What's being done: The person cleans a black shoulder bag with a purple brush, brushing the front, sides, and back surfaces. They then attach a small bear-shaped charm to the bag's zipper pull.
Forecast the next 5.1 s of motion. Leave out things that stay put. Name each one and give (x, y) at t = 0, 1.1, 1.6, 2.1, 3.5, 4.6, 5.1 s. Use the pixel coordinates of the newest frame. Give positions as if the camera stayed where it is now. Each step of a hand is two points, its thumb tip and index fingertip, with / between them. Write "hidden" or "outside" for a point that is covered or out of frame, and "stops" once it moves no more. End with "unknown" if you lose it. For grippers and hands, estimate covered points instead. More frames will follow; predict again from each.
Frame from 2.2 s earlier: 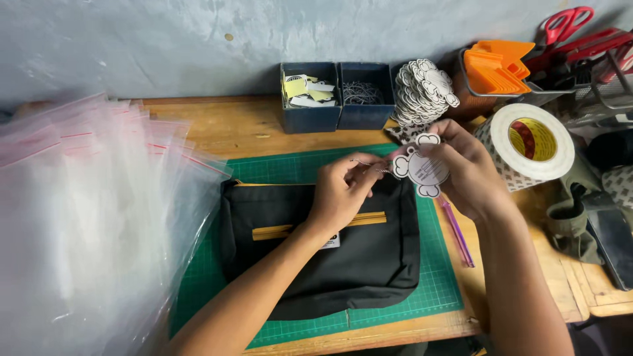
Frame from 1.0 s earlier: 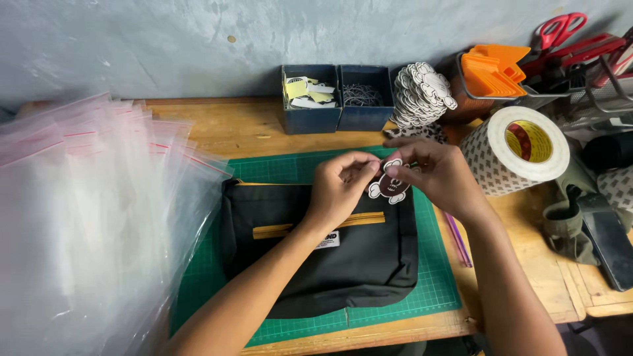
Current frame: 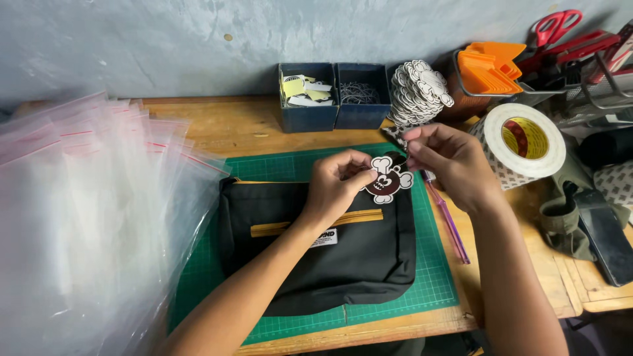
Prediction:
left hand: (375, 173)/(374, 165) (378, 174)/(376, 168) (372, 171)/(372, 165) (374, 172)/(373, 167) (372, 170)/(371, 166) (364, 170)/(364, 170) (362, 172)/(365, 171)
right hand: (412, 145)/(409, 137) (405, 152)/(404, 134) (400, 161)/(401, 130) (400, 165)/(403, 125) (390, 164)/(390, 135) (409, 133)/(404, 141) (393, 136)/(390, 137)

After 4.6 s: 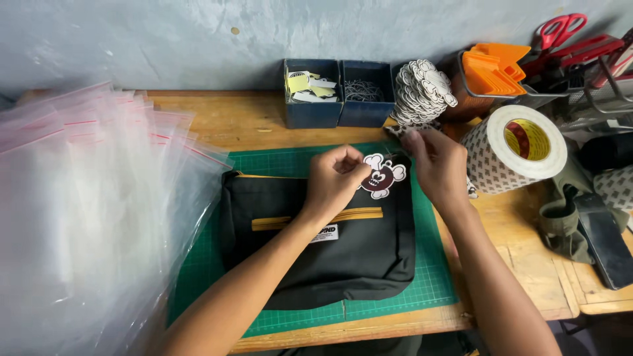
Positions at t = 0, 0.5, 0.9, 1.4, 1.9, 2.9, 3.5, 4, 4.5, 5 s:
left hand: (366, 167)/(366, 167) (364, 170)/(368, 168) (365, 165)/(365, 163) (366, 164)/(366, 161) (367, 166)/(368, 162) (369, 164)/(369, 162) (370, 166)/(371, 164) (369, 167)/(369, 163) (369, 156)/(374, 162) (347, 156)/(362, 130)
right hand: (412, 132)/(406, 140) (396, 134)/(393, 135) (399, 147)/(393, 140) (398, 162)/(396, 144) (396, 156)/(393, 153) (396, 163)/(396, 115) (394, 165)/(395, 115) (384, 173)/(388, 145) (390, 149)/(389, 136) (399, 150)/(401, 138)

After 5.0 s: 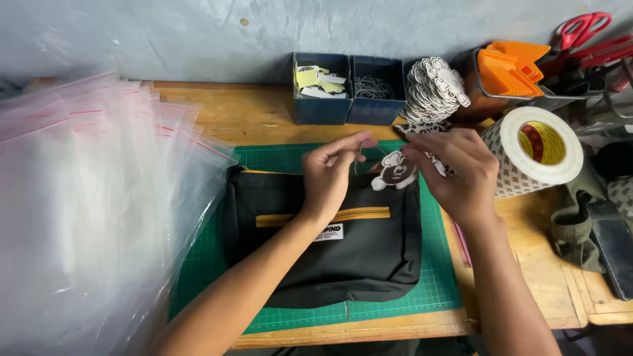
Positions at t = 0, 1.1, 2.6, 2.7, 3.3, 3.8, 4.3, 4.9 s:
brown and white bear-shaped charm: (398, 172) (405, 183) (400, 186) (402, 187) (403, 185) (402, 189) (396, 199) (394, 191)
small metal ball chain: (360, 156) hidden (390, 139) (396, 144) (399, 157) hidden hidden hidden
left hand: (355, 154)/(371, 128) (387, 164)/(386, 157) (384, 150)/(386, 153) (389, 154)/(392, 155) (395, 161)/(399, 168) (401, 174)/(397, 146) (382, 173)/(379, 172) (392, 179)/(381, 185)
right hand: (409, 150)/(412, 138) (386, 158)/(394, 130) (404, 160)/(402, 153) (408, 163)/(409, 158) (405, 153)/(406, 153) (404, 145)/(413, 151) (391, 158)/(400, 161) (396, 170)/(397, 171)

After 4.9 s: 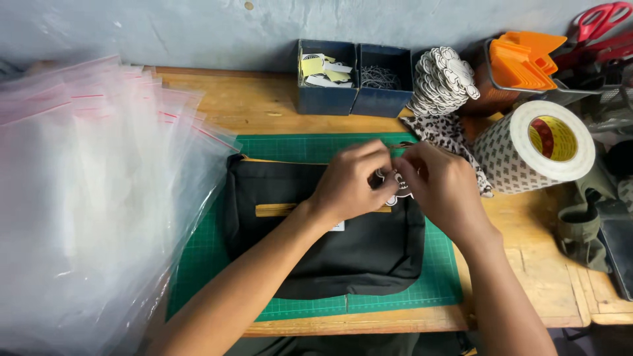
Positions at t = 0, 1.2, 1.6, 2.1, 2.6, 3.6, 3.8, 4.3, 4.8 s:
black shoulder bag with yellow zippers: (325, 228) (325, 228) (325, 228) (325, 228) (325, 228) (330, 224) (330, 226) (328, 215) (330, 218)
brown and white bear-shaped charm: (399, 184) (398, 178) (397, 177) (399, 177) (408, 172) (406, 200) stops
left hand: (397, 172)/(385, 178) (386, 163)/(398, 147) (386, 158)/(393, 156) (384, 152)/(382, 150) (384, 170)/(388, 160) (317, 165)/(315, 159) (316, 165)/(314, 159) (306, 158)/(300, 154) (348, 227)/(333, 164)
right hand: (401, 163)/(403, 164) (403, 156)/(399, 156) (402, 156)/(398, 158) (394, 153)/(395, 151) (409, 142)/(414, 140) (374, 168)/(378, 153) (374, 175)/(370, 168) (365, 167)/(364, 152) (344, 166)/(364, 124)

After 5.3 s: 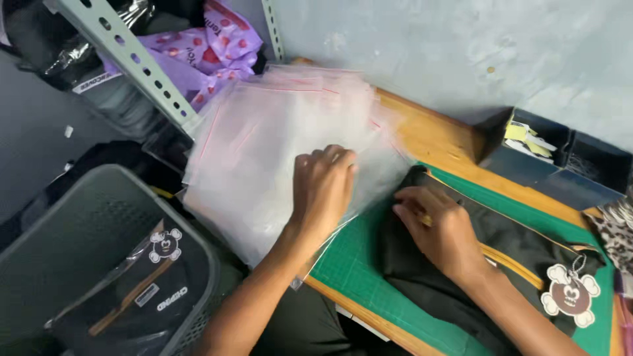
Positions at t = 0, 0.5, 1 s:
left hand: (353, 170)/(354, 161) (337, 179)/(322, 166) (349, 183)/(335, 162)
right hand: (396, 211)/(395, 197) (349, 159)/(358, 159) (372, 152)/(384, 176)

